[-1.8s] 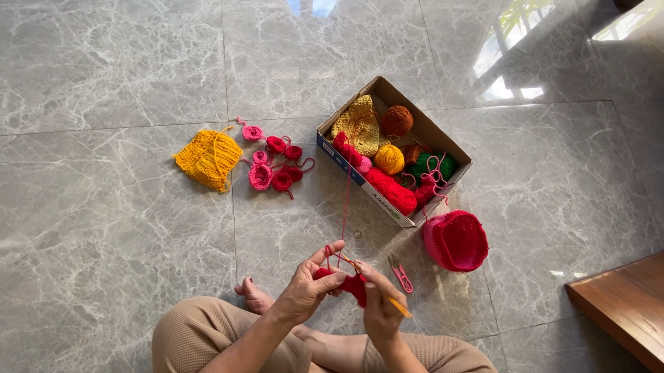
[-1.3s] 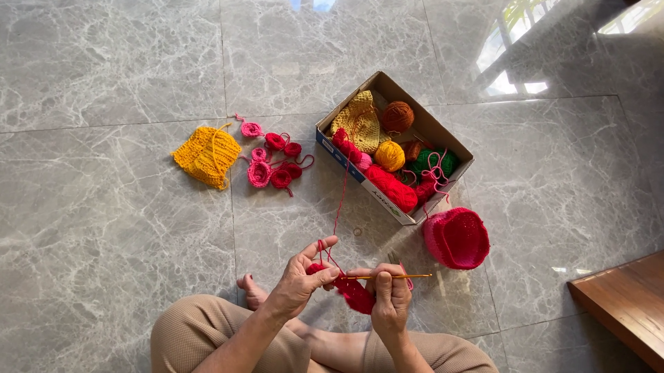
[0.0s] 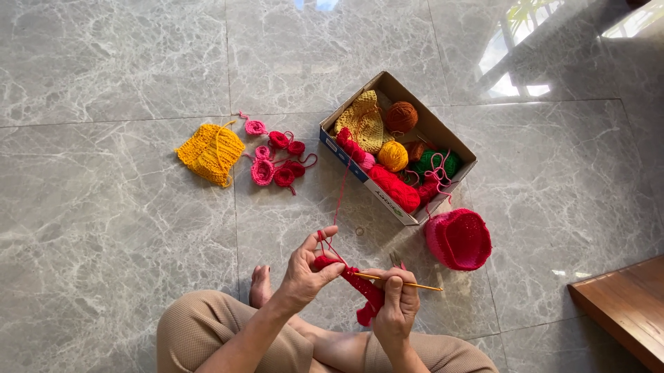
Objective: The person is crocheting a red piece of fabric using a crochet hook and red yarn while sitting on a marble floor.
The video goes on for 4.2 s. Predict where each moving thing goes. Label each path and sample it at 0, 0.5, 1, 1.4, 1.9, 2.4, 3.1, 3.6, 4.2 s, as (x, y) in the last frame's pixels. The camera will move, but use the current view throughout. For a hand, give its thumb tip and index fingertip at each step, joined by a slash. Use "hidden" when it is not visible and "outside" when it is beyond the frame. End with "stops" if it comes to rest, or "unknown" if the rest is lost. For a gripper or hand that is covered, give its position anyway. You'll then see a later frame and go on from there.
gold crochet hook: (397, 282) (386, 288) (364, 288) (394, 285) (371, 290) (396, 281) (392, 278) (392, 281) (391, 271)
red crochet piece: (358, 283) (352, 286) (344, 273) (352, 287) (344, 287) (351, 291) (356, 287) (350, 286) (354, 290)
left hand: (339, 270)/(336, 231) (345, 278)/(336, 235) (338, 272)/(319, 229) (335, 277)/(331, 227) (351, 283)/(332, 232) (330, 274)/(339, 245) (343, 281)/(346, 246) (337, 274)/(340, 243) (341, 283)/(342, 245)
right hand: (396, 281)/(384, 276) (375, 283)/(368, 275) (352, 280)/(348, 272) (388, 282)/(379, 280) (356, 279)/(352, 269) (394, 279)/(382, 279) (389, 276)/(378, 273) (384, 278)/(375, 275) (390, 269)/(378, 270)

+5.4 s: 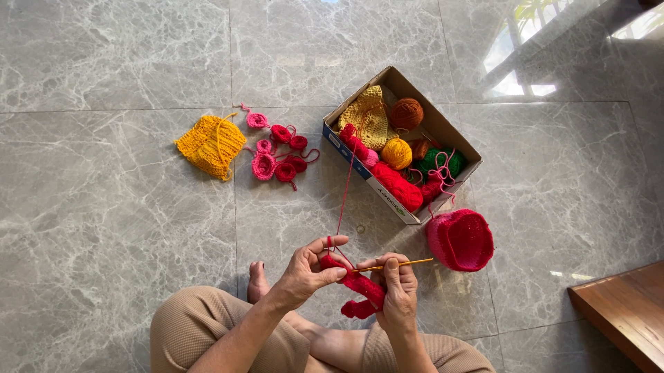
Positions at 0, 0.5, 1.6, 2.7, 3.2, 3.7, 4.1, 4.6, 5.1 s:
gold crochet hook: (392, 265) (398, 272) (401, 321) (413, 355) (419, 324) (382, 327) (416, 327) (395, 320) (412, 329)
red crochet piece: (358, 284) (358, 282) (360, 304) (378, 335) (364, 321) (354, 301) (357, 316) (365, 316) (358, 326)
left hand: (342, 275)/(346, 239) (341, 273)/(343, 232) (342, 296)/(355, 252) (396, 350)/(374, 272) (347, 310)/(353, 270) (352, 312)/(347, 250) (342, 299)/(346, 260) (352, 312)/(359, 269) (341, 311)/(346, 271)
right hand: (394, 262)/(382, 264) (398, 272)/(385, 269) (394, 315)/(387, 307) (401, 342)/(404, 337) (425, 326)/(410, 322) (373, 320)/(372, 310) (423, 330)/(407, 324) (398, 324)/(390, 310) (417, 330)/(402, 326)

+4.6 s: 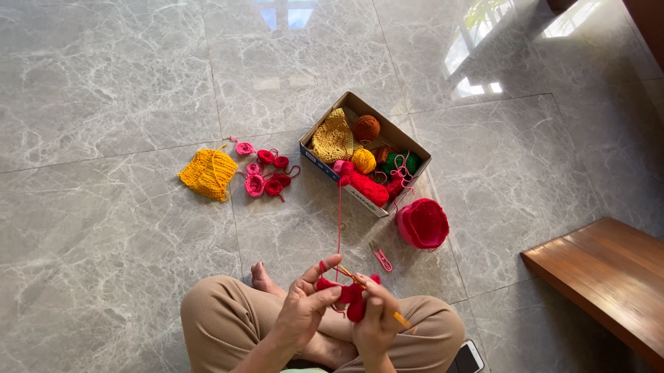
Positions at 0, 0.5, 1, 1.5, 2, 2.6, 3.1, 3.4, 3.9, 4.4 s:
gold crochet hook: (372, 295) (384, 298) (366, 322) (391, 319) (384, 307) (357, 313) (392, 311) (375, 310) (388, 306) (372, 277)
red crochet piece: (348, 295) (343, 304) (338, 283) (345, 303) (348, 305) (339, 292) (331, 298) (339, 296) (325, 296) (341, 285)
left hand: (336, 293)/(339, 259) (327, 294)/(328, 262) (330, 288)/(319, 256) (327, 297)/(328, 270) (336, 302)/(334, 260) (347, 304)/(334, 256) (328, 296)/(329, 271) (353, 315)/(343, 266) (323, 298)/(330, 266) (347, 289)/(337, 244)
right hand: (375, 298)/(367, 288) (388, 298)/(377, 297) (349, 306)/(351, 299) (384, 314)/(376, 308) (383, 308)/(373, 300) (347, 309)/(347, 302) (396, 314)/(383, 305) (356, 300)/(353, 292) (386, 306)/(376, 296) (369, 273)/(359, 268)

